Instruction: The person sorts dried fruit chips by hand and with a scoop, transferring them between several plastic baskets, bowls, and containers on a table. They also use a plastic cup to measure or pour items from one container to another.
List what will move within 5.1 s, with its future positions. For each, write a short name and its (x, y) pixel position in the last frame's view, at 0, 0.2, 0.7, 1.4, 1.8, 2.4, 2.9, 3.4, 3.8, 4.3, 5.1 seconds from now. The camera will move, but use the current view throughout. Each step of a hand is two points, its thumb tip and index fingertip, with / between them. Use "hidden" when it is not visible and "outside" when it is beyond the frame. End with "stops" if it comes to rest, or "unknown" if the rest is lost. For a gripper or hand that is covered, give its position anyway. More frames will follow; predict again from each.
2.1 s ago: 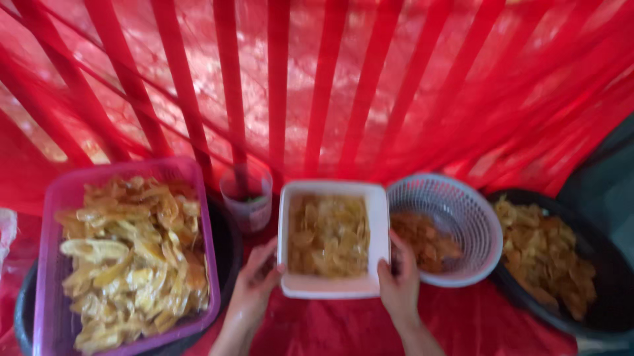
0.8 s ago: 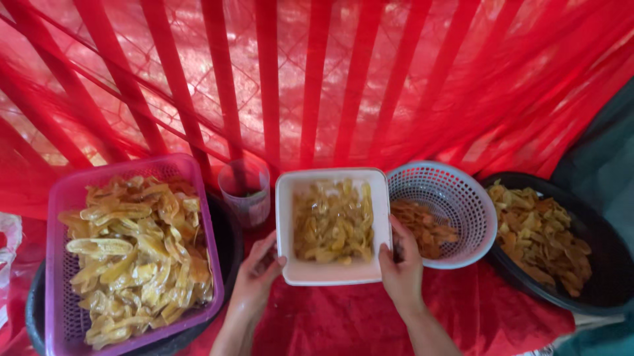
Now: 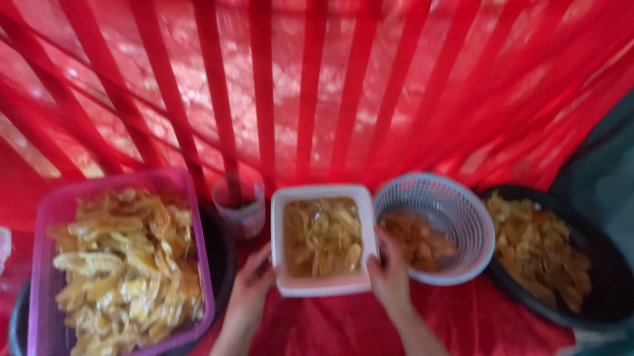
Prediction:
white square plastic cracker tub: (324, 240) (326, 241) (324, 240) (319, 242) (319, 233) (317, 236) (329, 214) (480, 189) (483, 183) (481, 182) (481, 192)
left hand: (278, 269)/(274, 246) (279, 265)/(274, 243) (278, 260)/(275, 238) (278, 268)/(274, 247) (275, 260)/(270, 237) (275, 266)/(272, 243) (287, 248)/(276, 216) (365, 241)/(349, 227) (386, 243)/(380, 220) (379, 247)/(367, 221) (377, 247)/(368, 222)
right hand: (373, 254)/(376, 226) (374, 254)/(377, 226) (372, 250)/(374, 222) (371, 256)/(371, 230) (367, 246)/(372, 218) (368, 255)/(367, 229) (373, 226)/(380, 201) (528, 208)/(543, 180) (490, 219)/(484, 197) (499, 225)/(481, 205) (502, 234)/(487, 217)

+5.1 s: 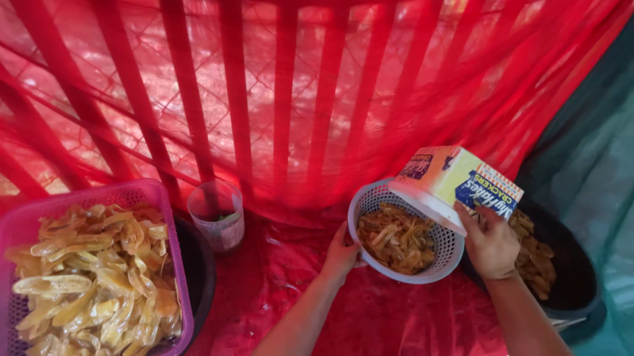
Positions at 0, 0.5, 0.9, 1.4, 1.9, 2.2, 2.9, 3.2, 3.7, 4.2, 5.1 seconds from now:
white square plastic cracker tub: (456, 188) (460, 186) (460, 186) (416, 191) (294, 246) (298, 238) stops
handful of dried fruit chips: hidden hidden hidden hidden hidden hidden hidden hidden (473, 229) (505, 226) (511, 208)
left hand: (360, 246)/(350, 222) (360, 244)/(350, 222) (360, 245)/(351, 225) (328, 225)/(317, 208) (252, 257)/(242, 237) (257, 247)/(248, 229) stops
right hand: (475, 227)/(461, 211) (474, 229)/(470, 212) (474, 235)/(470, 217) (447, 218)/(466, 190) (448, 216)/(452, 202) (458, 228)/(470, 206) (456, 245)/(475, 218) (457, 245)/(478, 219) (463, 243)/(479, 221) (490, 241)/(497, 235) (505, 213)/(507, 209)

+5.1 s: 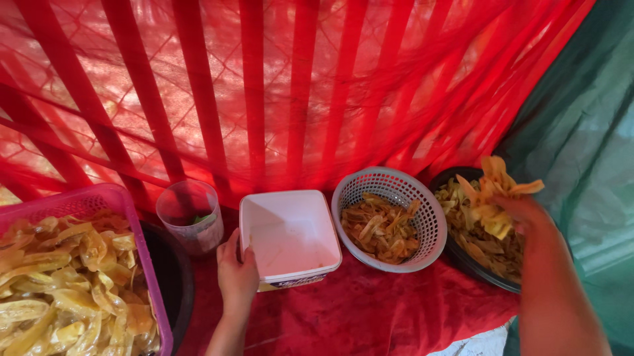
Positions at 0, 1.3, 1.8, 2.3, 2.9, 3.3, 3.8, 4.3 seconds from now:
handful of dried fruit chips: (495, 193) (274, 250) stops
handful of dried fruit chips: hidden hidden hidden hidden (442, 210) (453, 209) (465, 203) (392, 149)
right hand: (490, 197)/(492, 193) (434, 213)/(461, 177) (432, 216)/(439, 190) (433, 225)/(435, 196) (438, 219)/(446, 200) (447, 217)/(458, 200) (460, 205)/(468, 197) (384, 150)/(383, 133)

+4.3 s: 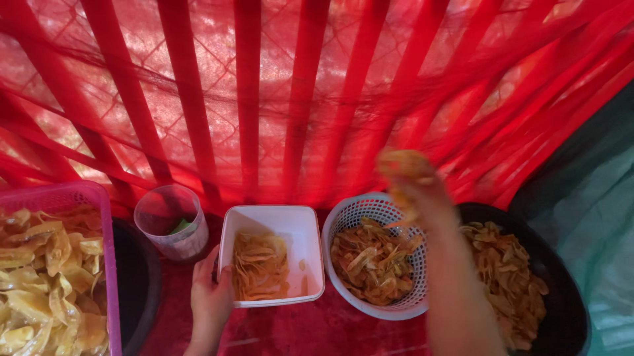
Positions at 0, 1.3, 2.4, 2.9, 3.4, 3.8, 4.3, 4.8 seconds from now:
clear plastic cup: (172, 222) (172, 222) (172, 222) (172, 222) (192, 230) (215, 220) (202, 212) (219, 211)
green plastic scoop: (181, 226) (181, 226) (181, 226) (181, 226) (181, 226) (223, 230) (285, 224) (310, 246)
handful of dried fruit chips: hidden (466, 272) (405, 196) hidden hidden hidden hidden hidden
left hand: (227, 266)/(217, 246) (228, 271)/(218, 250) (229, 264)/(219, 243) (158, 211)/(142, 189) (170, 198)/(171, 198) (200, 212)/(198, 203) (261, 215)/(258, 213) (270, 217)/(269, 217)
right hand: (395, 179)/(396, 158) (454, 293)/(463, 262) (391, 205)/(391, 182) (277, 220)/(281, 208) (213, 232)/(212, 222) (233, 240)/(235, 228) (294, 229)/(297, 222) (332, 254)/(332, 246)

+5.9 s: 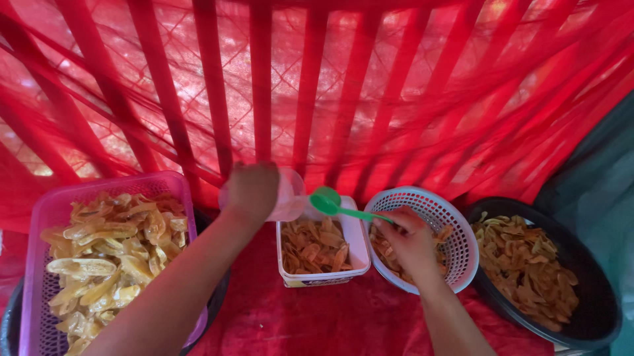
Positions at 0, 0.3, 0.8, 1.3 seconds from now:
clear plastic cup: (269, 195) (255, 204) (235, 208) (235, 208)
green plastic scoop: (343, 208) (279, 195) (262, 210) (247, 224)
left hand: (266, 182)/(266, 177) (240, 185)/(238, 182) (237, 204)/(229, 195) (279, 249)/(274, 230)
right hand: (375, 221)/(375, 213) (314, 206)/(316, 189) (357, 245)/(362, 229) (360, 244)/(372, 213)

